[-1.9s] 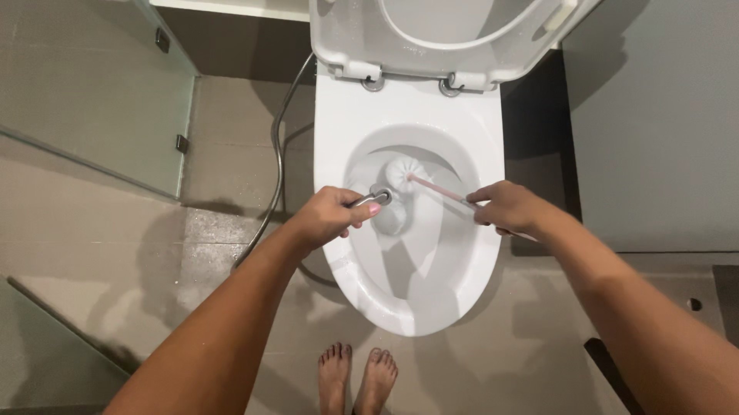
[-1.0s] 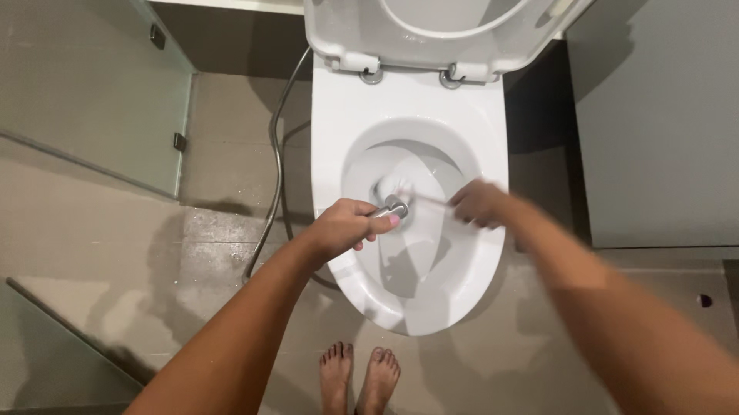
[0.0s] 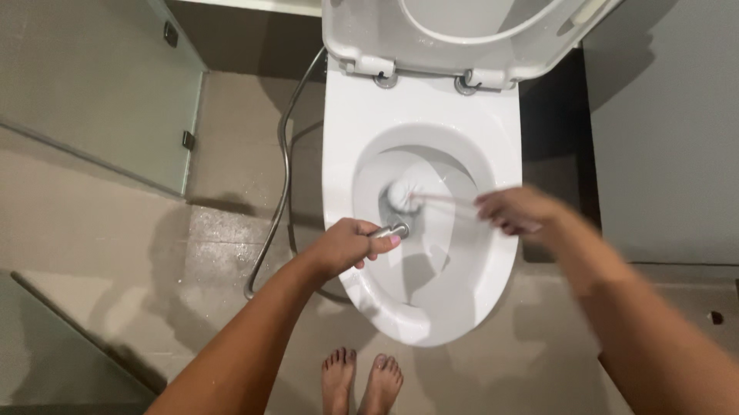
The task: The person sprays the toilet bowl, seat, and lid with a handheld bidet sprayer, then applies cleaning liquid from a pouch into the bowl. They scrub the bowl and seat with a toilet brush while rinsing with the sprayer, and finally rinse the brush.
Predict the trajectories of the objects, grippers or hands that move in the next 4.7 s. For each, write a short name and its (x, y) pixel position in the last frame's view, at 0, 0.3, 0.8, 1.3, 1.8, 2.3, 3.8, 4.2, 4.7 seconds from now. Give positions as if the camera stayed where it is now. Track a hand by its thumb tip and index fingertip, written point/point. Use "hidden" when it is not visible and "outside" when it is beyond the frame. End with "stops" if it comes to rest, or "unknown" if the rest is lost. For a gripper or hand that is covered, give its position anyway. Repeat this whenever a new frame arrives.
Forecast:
chrome handheld bidet sprayer: (387, 232) (385, 230) (384, 241) (384, 245) (382, 255) (380, 261) (387, 290) (392, 292) (400, 291)
pink-handled toilet brush: (446, 202) (444, 211) (436, 219) (403, 232) (406, 243) (405, 261) (450, 286) (469, 297) (486, 298)
left hand: (401, 240)/(388, 250) (398, 243)/(388, 251) (397, 253)/(386, 261) (395, 255)/(385, 262) (394, 269)/(384, 272) (393, 274)/(382, 278) (397, 306)/(385, 299) (402, 312)/(389, 303) (410, 311)/(397, 304)
right hand: (485, 215)/(477, 207) (472, 235)/(469, 229) (457, 235)/(454, 238) (416, 257)/(412, 261) (420, 284)/(419, 267) (418, 312)/(420, 290) (518, 347)/(502, 317) (534, 363)/(513, 330) (536, 368)/(519, 332)

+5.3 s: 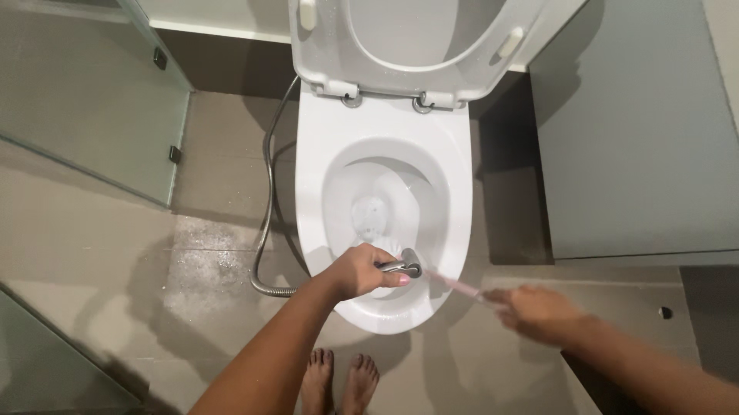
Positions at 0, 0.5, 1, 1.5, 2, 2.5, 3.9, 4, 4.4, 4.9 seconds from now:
chrome handheld bidet sprayer: (397, 266) (414, 270) (418, 261) (426, 226) (420, 221) (388, 237) (350, 251) (351, 249) (349, 253) (341, 264)
pink-handled toilet brush: (448, 284) (455, 239) (457, 192) (461, 197) (452, 178) (414, 188) (373, 218) (379, 215) (377, 215) (368, 259)
left hand: (406, 284)/(399, 273) (422, 288)/(415, 278) (428, 274)/(419, 269) (437, 234)/(425, 243) (428, 230)/(416, 240) (399, 246)/(389, 255) (362, 263)/(355, 267) (361, 261)/(355, 266) (358, 267)/(352, 269) (354, 276)/(346, 273)
right hand: (497, 308)/(479, 290) (515, 258)/(508, 253) (508, 220)/(506, 218) (516, 210)/(493, 199) (491, 198)/(479, 186) (446, 209)/(436, 195) (396, 254)/(388, 240) (395, 247)/(390, 233) (381, 241)/(381, 233) (387, 296)/(380, 267)

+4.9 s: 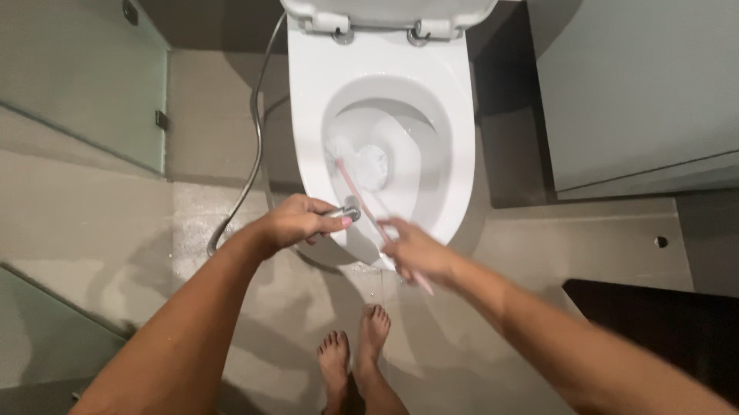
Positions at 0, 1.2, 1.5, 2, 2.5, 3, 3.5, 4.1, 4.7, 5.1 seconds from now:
chrome handheld bidet sprayer: (338, 213) (364, 249) (373, 255) (418, 252) (437, 227) (437, 224) (441, 199) (443, 169) (453, 152) (453, 150)
pink-handled toilet brush: (366, 211) (403, 239) (437, 260) (481, 246) (481, 223) (474, 213) (480, 211) (477, 178) (483, 140) (476, 146)
left hand: (351, 223)/(344, 224) (376, 260)/(367, 261) (383, 270)/(375, 268) (428, 268)/(419, 257) (447, 241)/(432, 237) (449, 236)/(435, 233) (453, 210)/(438, 210) (457, 179)/(443, 184) (468, 164)/(454, 166) (468, 163)/(452, 164)
right hand: (386, 246)/(379, 219) (433, 275)/(420, 250) (470, 301)/(450, 266) (535, 302)/(524, 271) (518, 297)/(510, 263) (499, 287)/(499, 259) (499, 265)/(501, 237) (495, 227)/(495, 203) (500, 220)/(501, 192) (498, 214)/(495, 184)

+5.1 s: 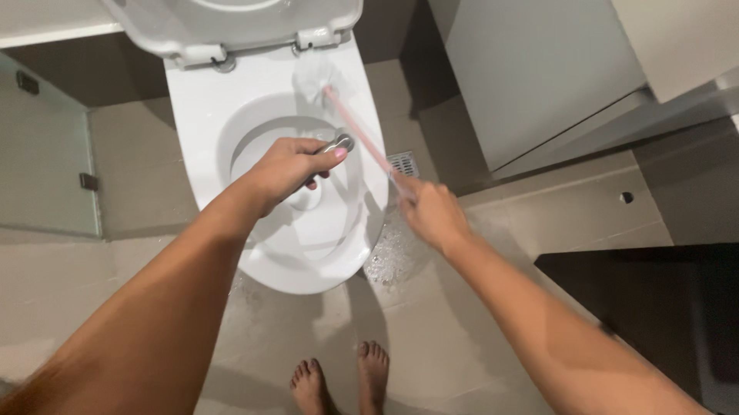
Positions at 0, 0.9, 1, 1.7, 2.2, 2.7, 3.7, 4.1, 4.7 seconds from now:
chrome handheld bidet sprayer: (330, 146) (310, 132) (307, 129) (289, 119) (299, 123) (289, 128) (252, 125) (251, 114) (248, 110)
pink-handled toilet brush: (361, 137) (355, 94) (369, 103) (367, 93) (361, 97) (373, 94) (338, 69) (323, 62) (292, 63)
left hand: (343, 154)/(340, 160) (328, 138)/(325, 143) (324, 135)/(319, 142) (302, 126)/(299, 139) (312, 125)/(308, 135) (305, 129)/(302, 136) (263, 126)/(261, 136) (264, 117)/(261, 125) (262, 110)/(261, 120)
right hand: (401, 198)/(393, 169) (425, 148)/(404, 126) (425, 149)/(411, 128) (426, 147)/(410, 122) (428, 149)/(413, 127) (440, 140)/(424, 118) (404, 90)/(383, 72) (398, 82)/(379, 67) (381, 78)/(361, 66)

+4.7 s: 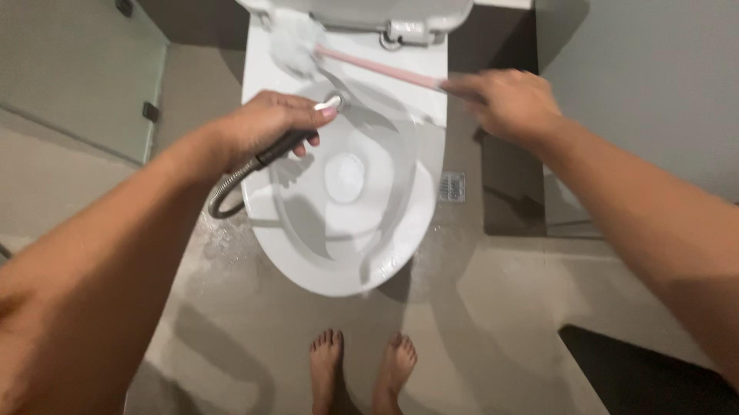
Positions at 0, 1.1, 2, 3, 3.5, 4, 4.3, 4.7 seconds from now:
chrome handheld bidet sprayer: (319, 110) (298, 113) (264, 142) (250, 156) (251, 169) (258, 184) (253, 192) (250, 208)
pink-handled toilet brush: (379, 68) (334, 69) (333, 92) (329, 138) (333, 122) (336, 170) (337, 183) (338, 189)
left hand: (334, 116)/(329, 121) (310, 122)/(311, 132) (277, 152)/(280, 160) (261, 166)/(261, 174) (267, 179)/(267, 183) (269, 193)/(271, 189) (266, 204)/(268, 206) (260, 224)/(264, 220)
right hand: (470, 109)/(451, 90) (420, 116)/(404, 92) (419, 142)/(400, 121) (427, 164)/(401, 143) (428, 163)/(405, 140) (422, 185)/(397, 166) (427, 193)/(402, 175) (434, 211)/(409, 191)

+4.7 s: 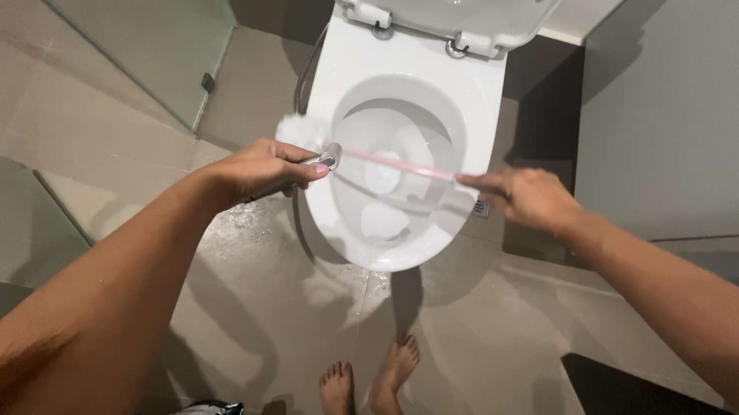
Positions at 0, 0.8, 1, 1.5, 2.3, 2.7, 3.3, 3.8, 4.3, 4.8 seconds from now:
chrome handheld bidet sprayer: (316, 160) (306, 182) (306, 188) (312, 200) (343, 227) (358, 240) (369, 250) (371, 264) (378, 262) (380, 268)
pink-handled toilet brush: (389, 163) (386, 156) (387, 195) (386, 191) (425, 242) (447, 259) (450, 272) (449, 278) (442, 277) (462, 295)
left hand: (326, 174)/(323, 176) (315, 198)/(315, 190) (314, 203)/(312, 193) (321, 218)/(322, 205) (357, 248)/(350, 229) (371, 261)/(363, 242) (381, 272)/(375, 254) (382, 284)/(373, 264) (390, 284)/(380, 263) (394, 292)/(385, 270)
right hand: (475, 196)/(454, 175) (479, 217)/(458, 193) (478, 229)/(454, 207) (484, 252)/(459, 225) (521, 299)/(496, 269) (543, 318)/(521, 289) (547, 331)/(523, 301) (545, 333)/(521, 304) (554, 337)/(528, 304) (563, 351)/(538, 322)

